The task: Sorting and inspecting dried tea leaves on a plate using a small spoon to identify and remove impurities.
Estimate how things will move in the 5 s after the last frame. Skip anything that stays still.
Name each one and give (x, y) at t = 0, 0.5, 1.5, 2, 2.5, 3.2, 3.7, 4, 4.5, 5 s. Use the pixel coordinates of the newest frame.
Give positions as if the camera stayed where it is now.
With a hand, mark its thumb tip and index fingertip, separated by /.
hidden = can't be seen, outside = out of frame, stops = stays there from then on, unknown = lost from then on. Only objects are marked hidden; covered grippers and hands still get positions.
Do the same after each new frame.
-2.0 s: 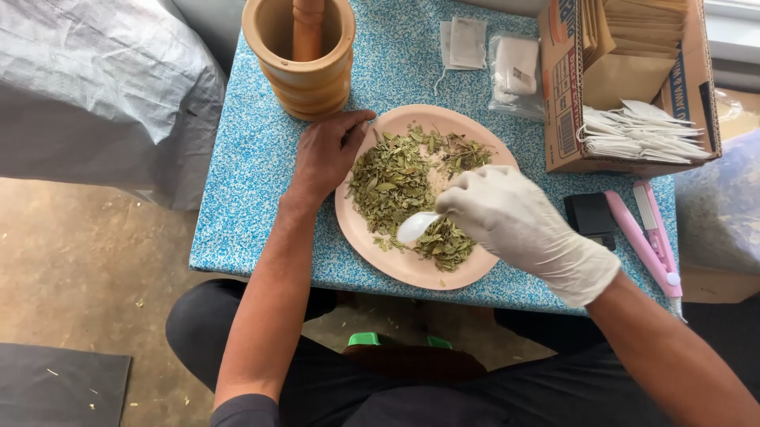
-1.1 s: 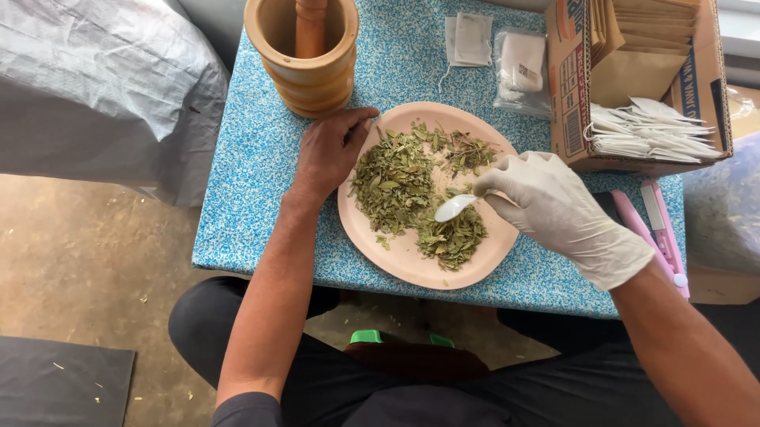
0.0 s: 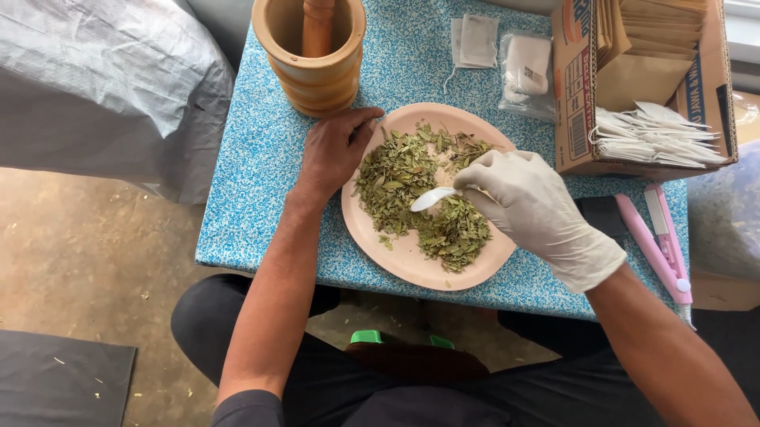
small white plastic spoon: (435, 197) (441, 200) (450, 212) (452, 218) (408, 212) (425, 210) (400, 224) (413, 229) (444, 189) (449, 197)
right hand: (468, 190)/(463, 188) (473, 190)/(467, 191) (482, 201)/(485, 201) (483, 206)/(476, 205) (449, 202)/(442, 202) (462, 196)/(459, 196) (449, 213)/(443, 214) (462, 212)/(453, 215) (493, 188)/(484, 182) (486, 200)/(481, 192)

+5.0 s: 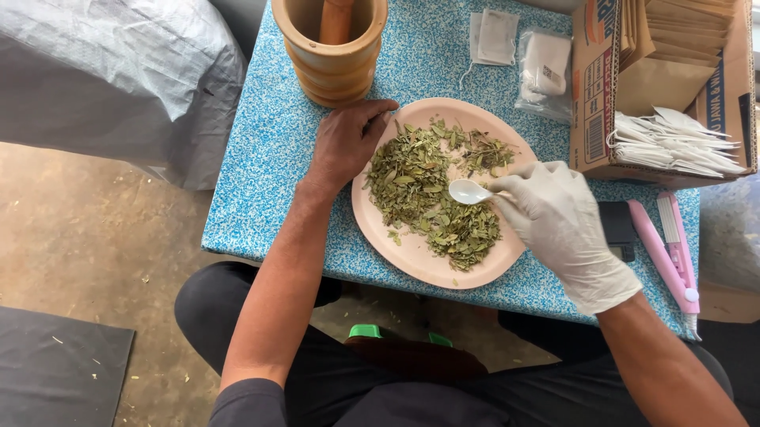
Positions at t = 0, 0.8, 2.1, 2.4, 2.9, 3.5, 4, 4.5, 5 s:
small white plastic spoon: (474, 192) (478, 193) (478, 193) (478, 193) (478, 193) (478, 193) (478, 193) (485, 179) (485, 139)
right hand: (498, 199)/(494, 190) (412, 221)/(418, 213) (446, 200)/(440, 195) (431, 204)/(434, 194) (442, 193)/(449, 188) (498, 146)/(501, 140) (499, 181)/(502, 171) (500, 187)/(505, 178) (492, 151)/(495, 146)

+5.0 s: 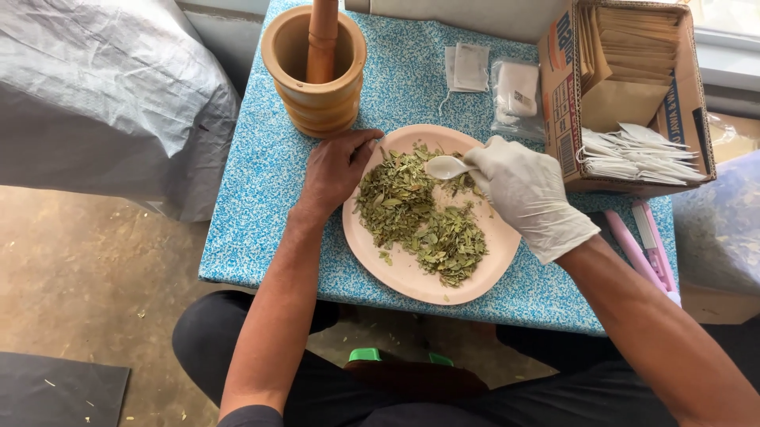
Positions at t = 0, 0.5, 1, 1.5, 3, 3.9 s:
small white plastic spoon: (451, 167) (440, 196) (437, 204) (473, 224) (426, 219) (413, 197)
right hand: (474, 172)/(476, 167) (459, 198)/(454, 195) (461, 203)/(451, 201) (499, 227)/(487, 218) (458, 207)/(443, 212) (447, 192)/(426, 186)

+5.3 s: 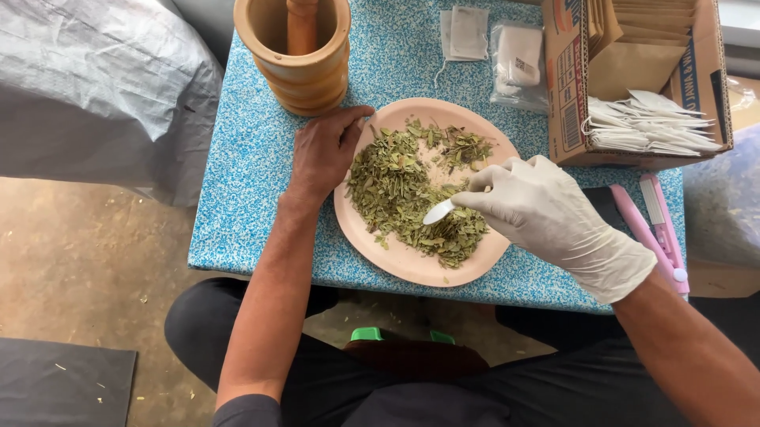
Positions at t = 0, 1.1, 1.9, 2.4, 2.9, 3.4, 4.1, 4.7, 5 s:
small white plastic spoon: (441, 210) (397, 201) (448, 190) (462, 193) (462, 193) (462, 193) (462, 193) (455, 187) (445, 193)
right hand: (484, 197)/(459, 198) (438, 194)/(418, 190) (480, 192)/(472, 184) (378, 227)/(378, 222) (377, 226)/(384, 219) (472, 129)/(477, 123) (486, 164)/(488, 159) (486, 194)/(491, 187) (461, 188)/(465, 183)

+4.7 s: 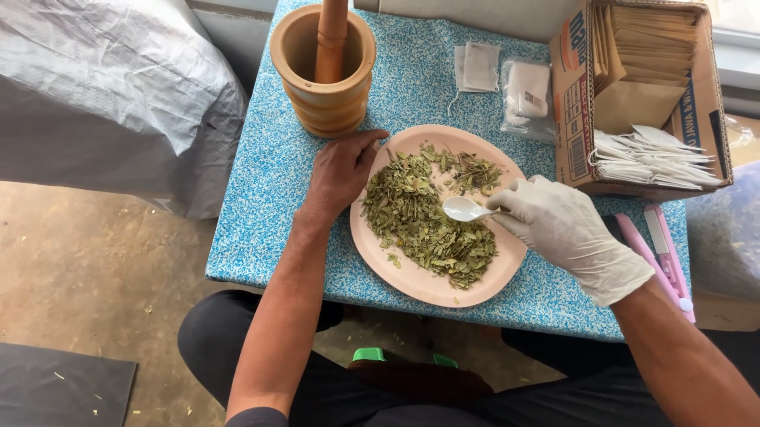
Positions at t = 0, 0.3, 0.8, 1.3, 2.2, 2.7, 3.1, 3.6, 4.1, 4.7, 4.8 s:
small white plastic spoon: (470, 210) (460, 216) (454, 217) (454, 217) (463, 215) (458, 197) (416, 211) (446, 190) (468, 208) (444, 202) (451, 204)
left hand: (372, 137)/(386, 125) (370, 135)/(385, 123) (351, 148)/(365, 135) (342, 159)/(353, 146) (333, 185)/(339, 184) (345, 186)/(338, 204) (348, 191)/(341, 204) (349, 182)/(344, 192) (350, 185)/(349, 186) (338, 181)/(357, 174) (337, 180)/(358, 175)
right hand: (496, 218)/(501, 212) (473, 211)/(476, 207) (414, 185)/(419, 179) (430, 175)/(429, 174) (494, 221)/(498, 210) (486, 203)/(483, 192) (456, 205)/(441, 202) (481, 185)/(480, 183) (496, 188)/(494, 190) (470, 187)/(468, 189) (480, 188)/(477, 189)

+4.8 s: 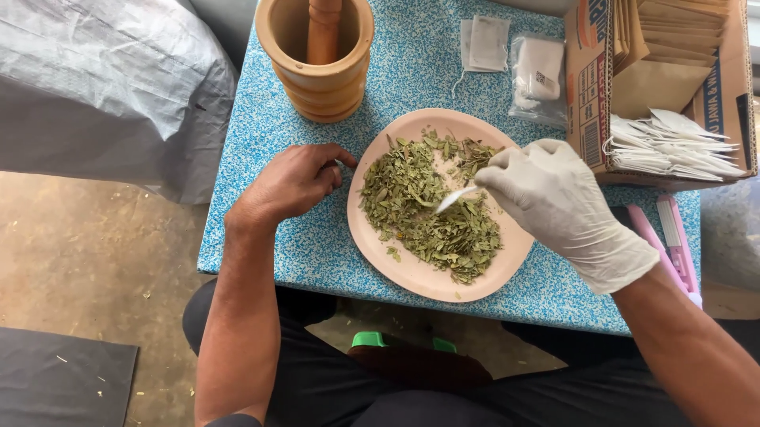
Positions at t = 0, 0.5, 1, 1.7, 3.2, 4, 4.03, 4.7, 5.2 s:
small white plastic spoon: (456, 196) (455, 197) (471, 189) (490, 204) (526, 218) hidden hidden hidden hidden
left hand: (334, 169)/(357, 163) (348, 168)/(357, 159) stops
right hand: (487, 179)/(484, 180) (481, 186)/(480, 187) (500, 189)/(497, 182) (525, 200)/(524, 193) (413, 243)/(418, 238) (443, 233)/(450, 221) (444, 234)/(450, 221) (450, 224)/(458, 220) (462, 222)/(464, 223)

